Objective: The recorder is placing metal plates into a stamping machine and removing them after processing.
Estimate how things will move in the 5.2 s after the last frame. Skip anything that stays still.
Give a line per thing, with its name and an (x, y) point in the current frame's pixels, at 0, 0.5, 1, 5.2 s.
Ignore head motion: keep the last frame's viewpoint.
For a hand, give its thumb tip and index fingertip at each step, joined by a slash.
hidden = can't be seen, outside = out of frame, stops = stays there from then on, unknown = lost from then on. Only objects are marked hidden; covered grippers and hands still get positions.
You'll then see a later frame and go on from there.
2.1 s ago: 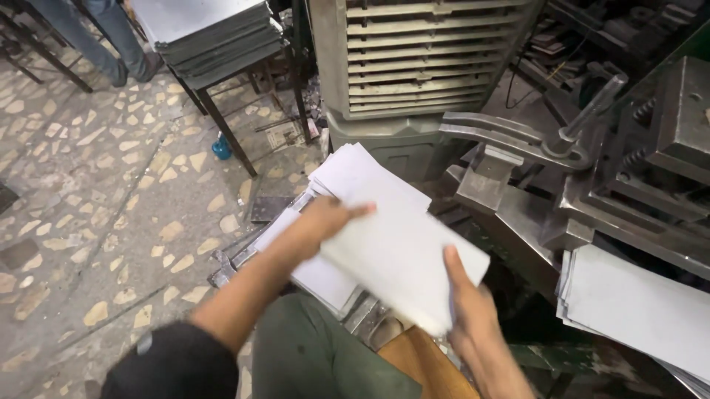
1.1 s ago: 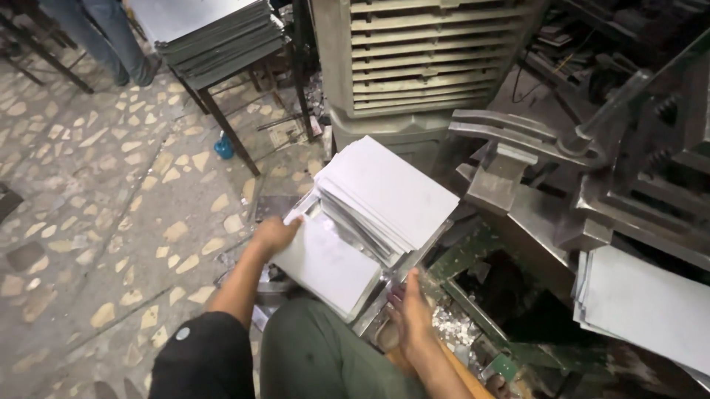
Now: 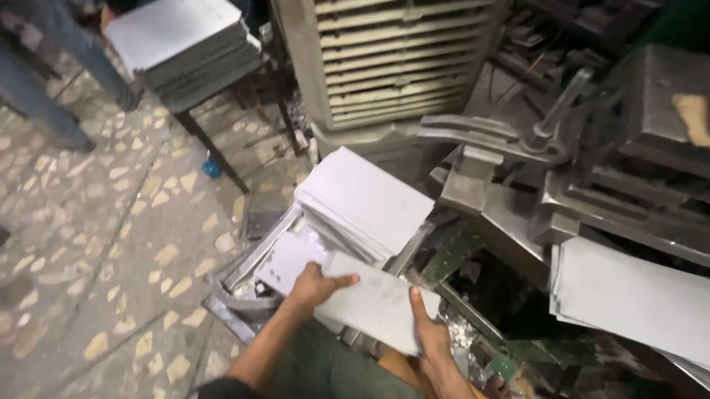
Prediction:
bundle of metal plates: (375, 303) (403, 311) (375, 176) hidden
left hand: (356, 278)/(324, 271) (365, 286)/(338, 274) (334, 154)/(314, 160) (326, 174)/(327, 172)
right hand: (416, 294)/(417, 323) (449, 287)/(462, 338) (395, 201)/(436, 224) outside

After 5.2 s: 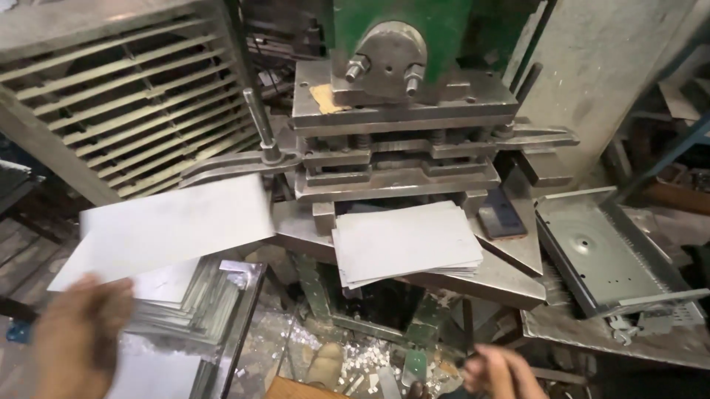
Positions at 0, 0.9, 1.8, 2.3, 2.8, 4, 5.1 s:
rectangular metal plate: (172, 229) (390, 165) (406, 166) (405, 164) (408, 238) (418, 251) (418, 251)
rectangular metal plate: (150, 283) (150, 283) (150, 283) (150, 283) (139, 267) (372, 214) (404, 161)
left hand: (85, 284)/(92, 280) (326, 206)/(337, 200) (218, 250)/(178, 233) (212, 301)/(185, 275) (185, 283)/(167, 263) (288, 230)/(299, 219) (307, 237)/(321, 232)
right hand: (492, 359)/(478, 353) (392, 170)/(386, 176) (416, 167)/(400, 174) (408, 167)/(400, 168) (411, 265)/(403, 269) (378, 255)/(376, 236) (387, 171)/(378, 171)

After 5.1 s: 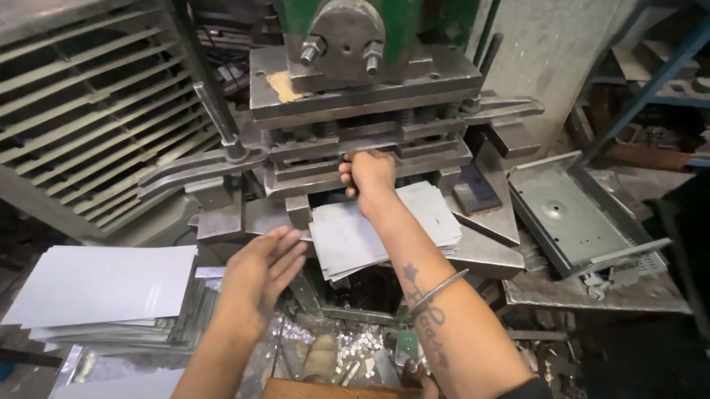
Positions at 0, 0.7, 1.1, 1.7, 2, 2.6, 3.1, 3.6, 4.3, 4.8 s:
rectangular metal plate: (368, 144) (378, 148) (372, 144) (387, 211) (386, 229) (390, 230) (390, 230) (390, 230) (390, 230) hidden
rectangular metal plate: (102, 284) (102, 284) (102, 284) (101, 285) (97, 235) (361, 164) (370, 141) (373, 143) (380, 175) (383, 227)
rectangular metal plate: hidden hidden hidden hidden (99, 289) (99, 289) (99, 289) (99, 289) (87, 285) (312, 211)
left hand: (272, 234)/(288, 227) (159, 277)/(145, 270) (189, 310)/(145, 290) (161, 308)/(140, 281) (9, 291)/(38, 289) (287, 177)/(307, 182) (258, 242)/(270, 235) (181, 255)/(150, 248) (117, 314)/(107, 291) (233, 234)/(242, 230)
right hand: (354, 156)/(345, 156) (385, 151)/(373, 155) (381, 150)/(370, 153) (390, 242)/(384, 246) (390, 251)/(384, 271) (362, 179)/(356, 185) (374, 151)/(370, 153) (378, 151)/(369, 157) (385, 199)/(379, 201) (372, 253)/(365, 248)

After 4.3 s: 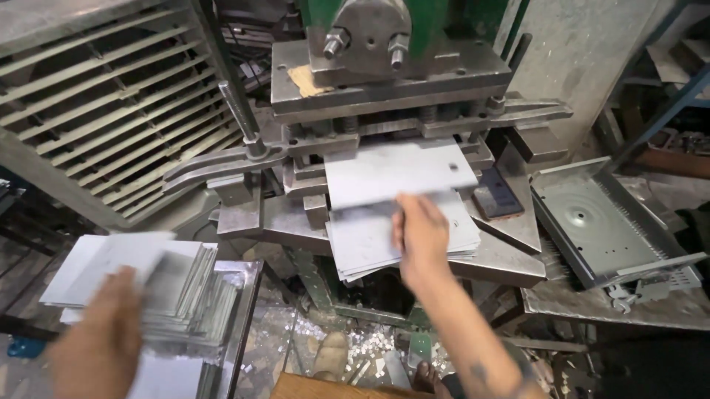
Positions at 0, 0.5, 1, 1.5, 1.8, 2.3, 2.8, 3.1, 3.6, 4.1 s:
rectangular metal plate: (399, 172) (403, 225) (403, 225) (403, 225) (403, 225) (403, 225) hidden hidden hidden hidden
rectangular metal plate: (111, 269) (329, 206) (391, 149) (385, 146) (388, 148) (385, 145) (400, 226) (404, 230) stops
rectangular metal plate: hidden (126, 270) (126, 270) (126, 270) (126, 270) (126, 270) (85, 237) (347, 210) (380, 146) (390, 145)
left hand: (137, 299)/(128, 277) (250, 227)/(258, 223) (328, 202)/(345, 202) (210, 238)/(224, 230) (177, 262)/(131, 252) (195, 306)/(155, 286) outside/(32, 275) (260, 229)/(276, 220) (304, 194)/(326, 200) (222, 224)/(237, 223)
right hand: (401, 198)/(395, 200) (387, 251)/(379, 246) (374, 159)/(372, 160) (394, 153)/(383, 153) (392, 153)/(382, 158) (396, 152)/(384, 155) (409, 257)/(398, 261) (383, 255)/(381, 252) (369, 155)/(366, 156) (393, 150)/(386, 155)

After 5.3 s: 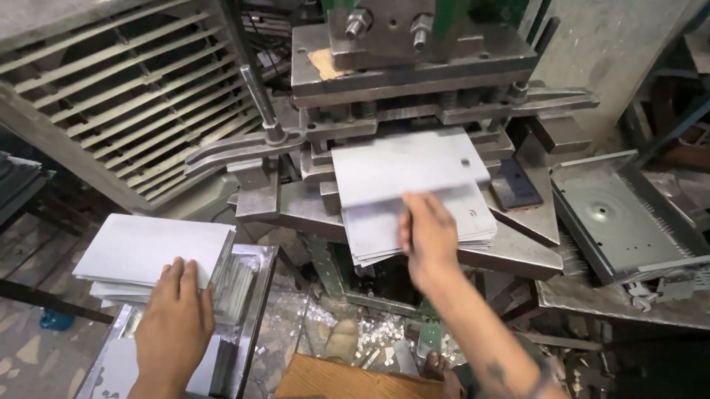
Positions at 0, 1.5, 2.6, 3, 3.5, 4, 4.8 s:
rectangular metal plate: (408, 166) (415, 217) (415, 217) (415, 217) hidden hidden hidden
rectangular metal plate: (153, 252) (403, 137) (398, 134) (405, 145) (416, 219) stops
rectangular metal plate: hidden (148, 255) (148, 255) (148, 255) (194, 197) (405, 150) (402, 134)
left hand: (206, 291)/(189, 264) (355, 228)/(342, 214) (215, 282)/(177, 266) (208, 294)/(184, 267) (84, 235)/(104, 221) (326, 163)/(342, 170) (186, 222)/(176, 216)
right hand: (406, 196)/(404, 197) (385, 144)/(381, 146) (412, 139)/(402, 146) (408, 150)/(401, 151) (418, 248)/(412, 268) (406, 169)/(399, 175) (409, 138)/(398, 144)

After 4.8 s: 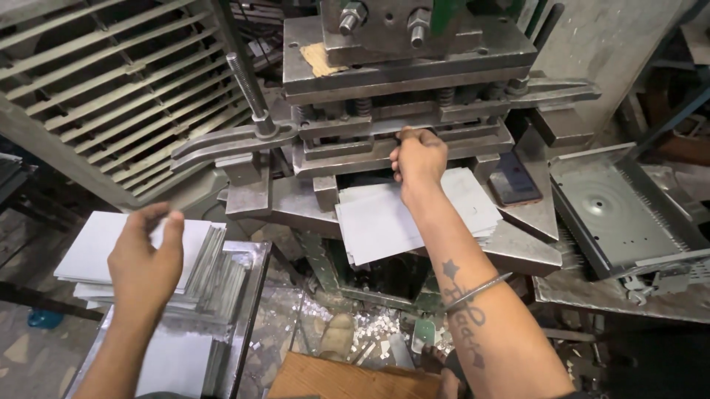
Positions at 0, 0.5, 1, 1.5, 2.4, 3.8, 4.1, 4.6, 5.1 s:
rectangular metal plate: (402, 125) (402, 126) (410, 173) (416, 210) (416, 210) (416, 210) (416, 210) (416, 210) hidden
rectangular metal plate: (133, 250) (133, 250) (133, 250) (315, 180) (404, 123) (396, 114) (396, 114) (410, 130) (411, 212)
rectangular metal plate: hidden hidden hidden (132, 247) (132, 247) (104, 239) (132, 251) (115, 245) (14, 201)
left hand: (175, 219)/(164, 213) (200, 287)/(179, 260) (182, 290)/(173, 265) (223, 208)/(239, 214) (218, 215)/(225, 205) (121, 254)/(114, 238) (213, 281)/(190, 254) (147, 263)/(138, 238) outside
right hand: (408, 130)/(397, 136) (408, 128)/(396, 134) (418, 206)/(413, 204) (401, 243)/(392, 230) (412, 129)/(404, 129) (408, 166)/(399, 167) (404, 157)/(394, 155) (408, 136)/(404, 138) (426, 241)/(413, 259)

